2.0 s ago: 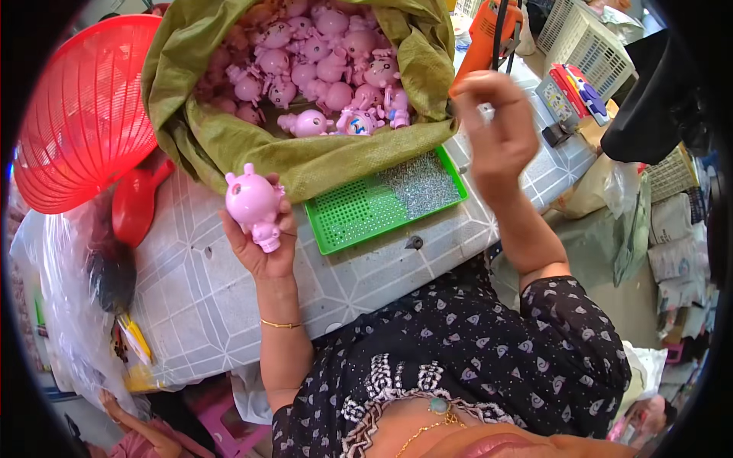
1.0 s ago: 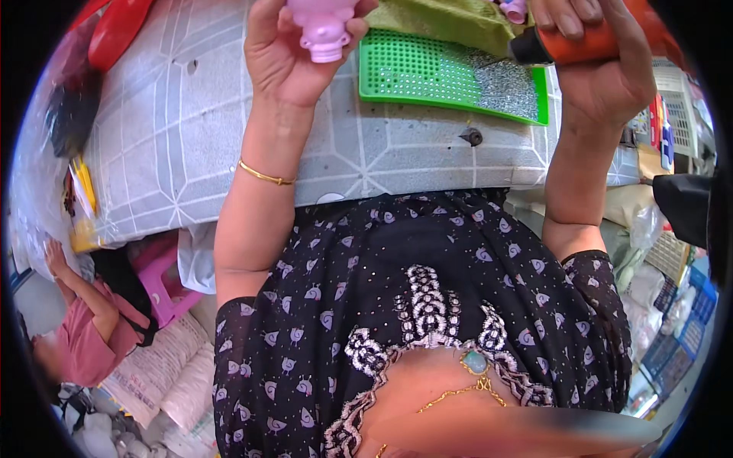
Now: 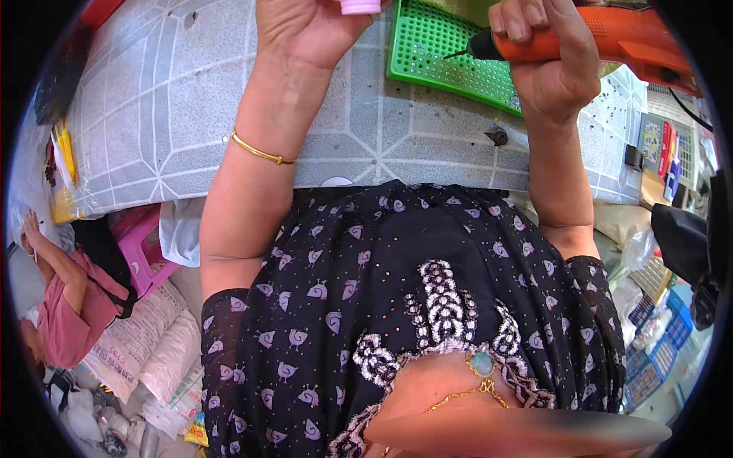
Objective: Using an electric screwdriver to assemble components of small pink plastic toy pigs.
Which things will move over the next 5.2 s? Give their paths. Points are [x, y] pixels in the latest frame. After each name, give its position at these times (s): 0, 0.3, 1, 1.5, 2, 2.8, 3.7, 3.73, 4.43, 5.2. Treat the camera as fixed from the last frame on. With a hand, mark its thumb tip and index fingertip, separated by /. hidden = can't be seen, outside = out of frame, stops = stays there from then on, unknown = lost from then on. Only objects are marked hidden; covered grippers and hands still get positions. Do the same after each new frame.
pink plastic toy pig: [360, 6] [352, 7] [321, 11] [316, 12] [321, 13] outside outside outside outside outside
right hand: [594, 23]/outside outside [602, 26]/[588, 4] [568, 3]/outside outside unknown

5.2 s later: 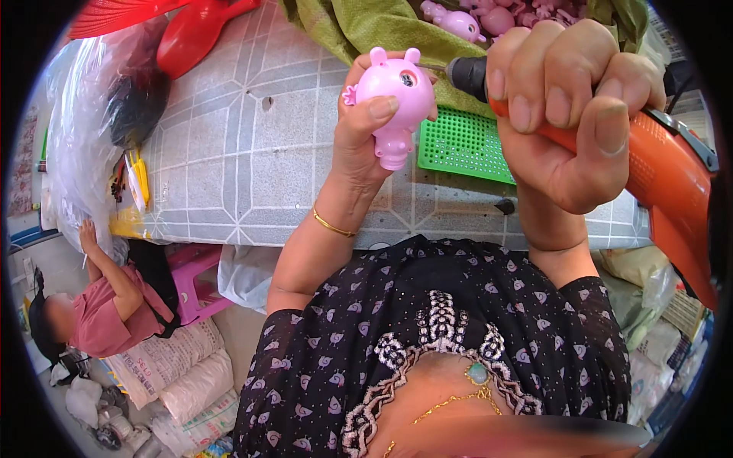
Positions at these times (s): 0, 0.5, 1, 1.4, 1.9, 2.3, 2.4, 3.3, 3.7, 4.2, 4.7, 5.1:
pink plastic toy pig: [393, 103] [382, 97] [371, 97] [363, 107] [363, 114] [370, 106] [377, 101] [371, 115] [371, 119] [372, 119] [377, 109] [374, 109]
orange electric screwdriver: [613, 132] [631, 96] [575, 116] [559, 132] [554, 131] [571, 123] [589, 121] [568, 135] [563, 133] [564, 133] [587, 124] [573, 125]
left hand: [389, 103]/[397, 57] [343, 88]/[393, 47] [300, 70]/[375, 34] [302, 65]/[371, 36] [309, 60]/[359, 31] [321, 55]/[377, 37] [328, 58]/[387, 43] [327, 50]/[392, 38] [326, 50]/[387, 38] [326, 49]/[383, 38] [335, 52]/[388, 43] [334, 49]/[390, 41]

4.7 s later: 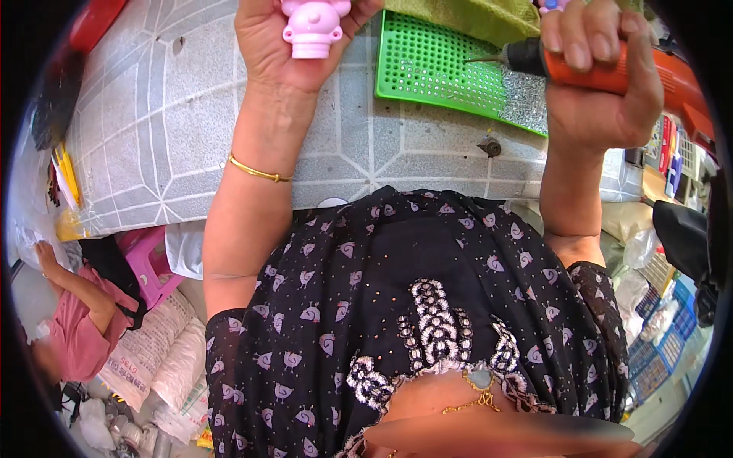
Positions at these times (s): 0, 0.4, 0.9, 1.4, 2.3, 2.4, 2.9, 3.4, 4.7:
pink plastic toy pig: [313, 23] [309, 25] [311, 32] [315, 35] outside outside outside outside outside
orange electric screwdriver: [621, 69] [602, 65] [580, 63] [573, 60] [653, 62] hidden hidden hidden hidden
right hand: [640, 61]/[617, 37] [625, 50]/[603, 26] [613, 60]/[584, 29] [602, 51]/[573, 23] unknown

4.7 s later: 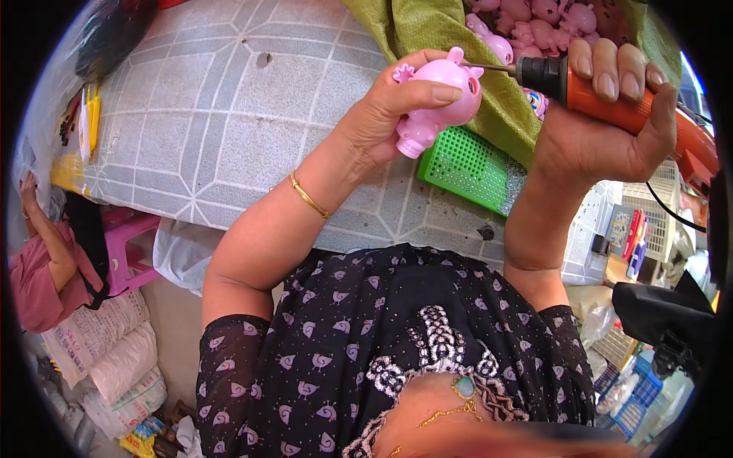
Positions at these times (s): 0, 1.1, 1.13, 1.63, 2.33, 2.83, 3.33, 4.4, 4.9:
pink plastic toy pig: [439, 100] [442, 99] [443, 99] [448, 98] [445, 93] [448, 102] [456, 111] [381, 98] [381, 98]
orange electric screwdriver: [621, 103] [624, 128] [624, 127] [629, 138] [624, 168] [637, 160] [636, 151] [620, 168] [614, 169]
left hand: [455, 93]/[462, 58] [460, 99]/[463, 63] [460, 99]/[463, 63] [471, 107]/[462, 55] [469, 109]/[443, 45] [467, 127]/[461, 59] [465, 136]/[470, 66] [450, 116]/[466, 74] [475, 139]/[486, 128]
right hand: [673, 109]/[655, 89] [681, 146]/[663, 119] [680, 146]/[662, 119] [685, 154]/[667, 130] [669, 176]/[649, 171] [685, 174]/[664, 168] [698, 181]/[682, 166] [665, 156]/[648, 140] [663, 163]/[646, 147]

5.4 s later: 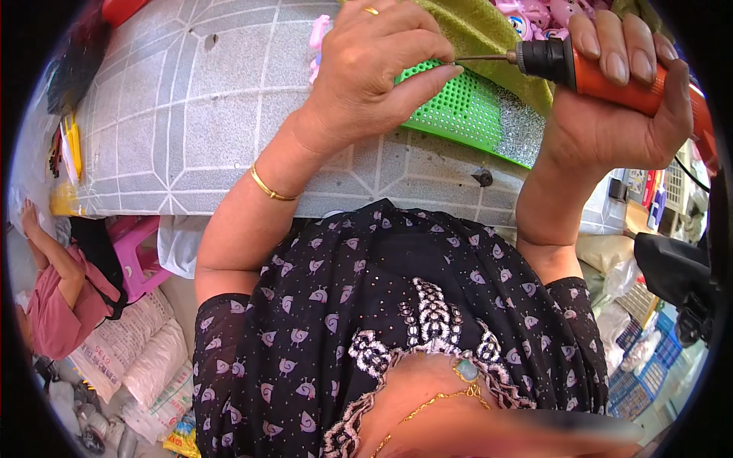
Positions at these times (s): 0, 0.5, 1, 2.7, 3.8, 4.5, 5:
orange electric screwdriver: [630, 85] [625, 85] [620, 82] [614, 79] [607, 81] [597, 74] [617, 67]
left hand: [443, 66]/[443, 55] [444, 65]/[441, 55] [443, 69]/[437, 62] [440, 68]/[428, 61] [428, 67]/[417, 58] [425, 68]/[419, 52] outside
right hand: [683, 95]/[667, 67] [683, 97]/[668, 73] [674, 87]/[659, 62] [672, 87]/[656, 60] [674, 99]/[656, 65] [658, 72]/[641, 45] [660, 70]/[647, 41]

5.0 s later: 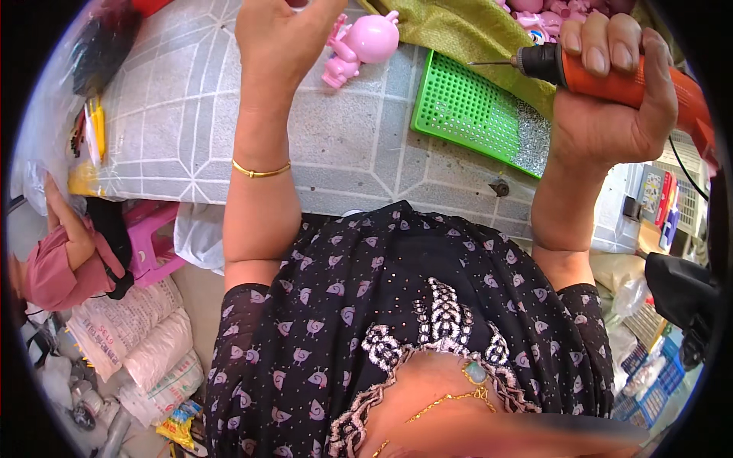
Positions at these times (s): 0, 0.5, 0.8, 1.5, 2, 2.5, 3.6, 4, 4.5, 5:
pink plastic toy pig: [361, 48] [372, 34] [349, 47] [366, 79] [442, 111] [464, 141] [451, 131] [447, 132] [448, 121] [451, 115]
orange electric screwdriver: [623, 78] [633, 86] [656, 110] [669, 147] [670, 152] [661, 149] [637, 135] [636, 152] [641, 200] [645, 186]
left hand: outside [389, 50]/[371, 6] [291, 12]/outside [274, 42]/[367, 33] [458, 126]/[410, 59] [479, 148]/[442, 82] [492, 152]/[455, 86] [494, 146]/[453, 89] [497, 138]/[449, 85] [501, 135]/[451, 82]

